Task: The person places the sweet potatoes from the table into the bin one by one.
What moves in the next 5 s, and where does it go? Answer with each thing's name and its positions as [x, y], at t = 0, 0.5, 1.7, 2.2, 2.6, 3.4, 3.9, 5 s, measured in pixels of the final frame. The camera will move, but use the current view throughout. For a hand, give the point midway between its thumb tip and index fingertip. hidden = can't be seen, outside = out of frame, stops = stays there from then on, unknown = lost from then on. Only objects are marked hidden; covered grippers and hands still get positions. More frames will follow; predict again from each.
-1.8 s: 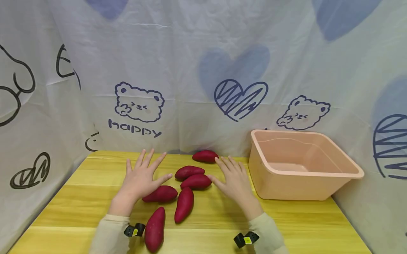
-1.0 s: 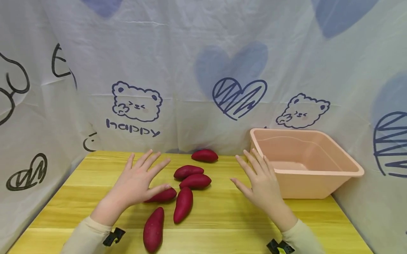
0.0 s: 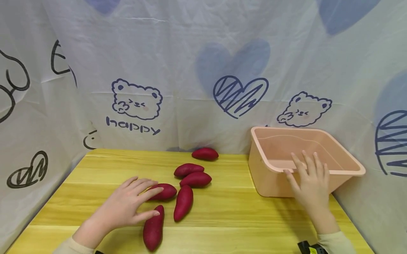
purple sweet potato: [153, 228] [153, 228] [154, 224] [154, 221] [154, 213] [160, 196] [170, 189] [197, 176]
left hand: [163, 197] [165, 211] [167, 221] [165, 215] [162, 207] [169, 192] [179, 186] [204, 174]

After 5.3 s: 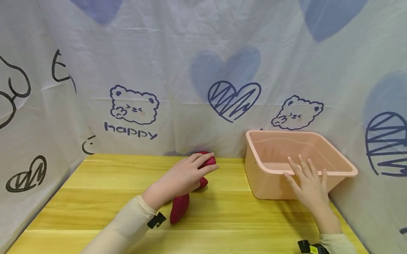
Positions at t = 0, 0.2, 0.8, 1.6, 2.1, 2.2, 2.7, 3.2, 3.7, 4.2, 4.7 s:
purple sweet potato: [201, 169] [208, 166] [225, 155] [245, 144] [251, 137] [252, 137] [256, 134] [265, 138] [271, 143] stops
left hand: [208, 169] [213, 167] [230, 158] [250, 145] [255, 137] [255, 136] [260, 132] [269, 136] [273, 140] stops

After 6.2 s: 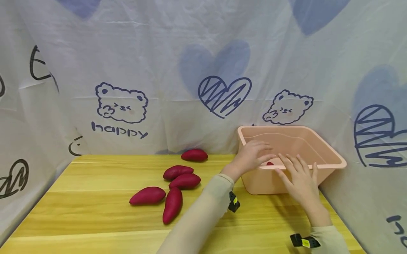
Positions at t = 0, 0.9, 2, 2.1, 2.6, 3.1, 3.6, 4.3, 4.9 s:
left hand: [268, 150] [262, 163] [249, 177] [246, 179] [233, 192] [220, 199] [205, 196] [194, 195] [187, 193]

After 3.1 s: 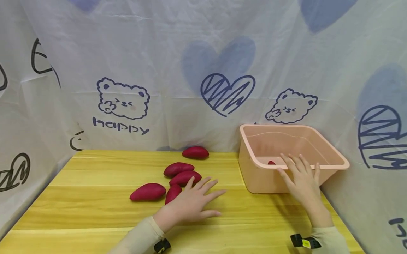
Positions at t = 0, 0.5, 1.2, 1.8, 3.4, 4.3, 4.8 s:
purple sweet potato: [173, 199] hidden hidden [179, 200] [181, 194] [190, 181] [201, 170]
left hand: [221, 198] [206, 195] [194, 193] [188, 191] [190, 190] [199, 178] [208, 169]

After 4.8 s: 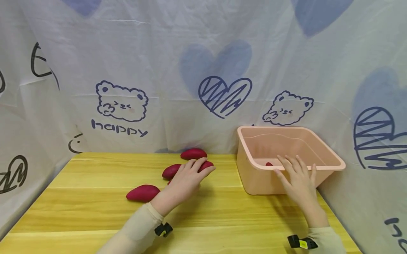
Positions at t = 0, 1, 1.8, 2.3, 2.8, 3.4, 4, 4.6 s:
purple sweet potato: [199, 171] [226, 151] [239, 140] [247, 134] [251, 131] [261, 129] [269, 138] [267, 142]
left hand: [206, 171] [230, 152] [242, 141] [249, 136] [254, 132] [264, 131] [268, 138] [267, 142]

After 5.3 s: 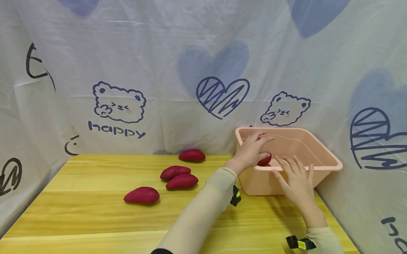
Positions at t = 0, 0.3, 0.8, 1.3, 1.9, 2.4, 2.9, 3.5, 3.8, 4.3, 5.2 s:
left hand: [267, 144] [267, 146] [266, 146] [264, 148] [255, 155] [241, 160] [228, 170] [209, 174] [203, 174] [197, 174] [193, 177]

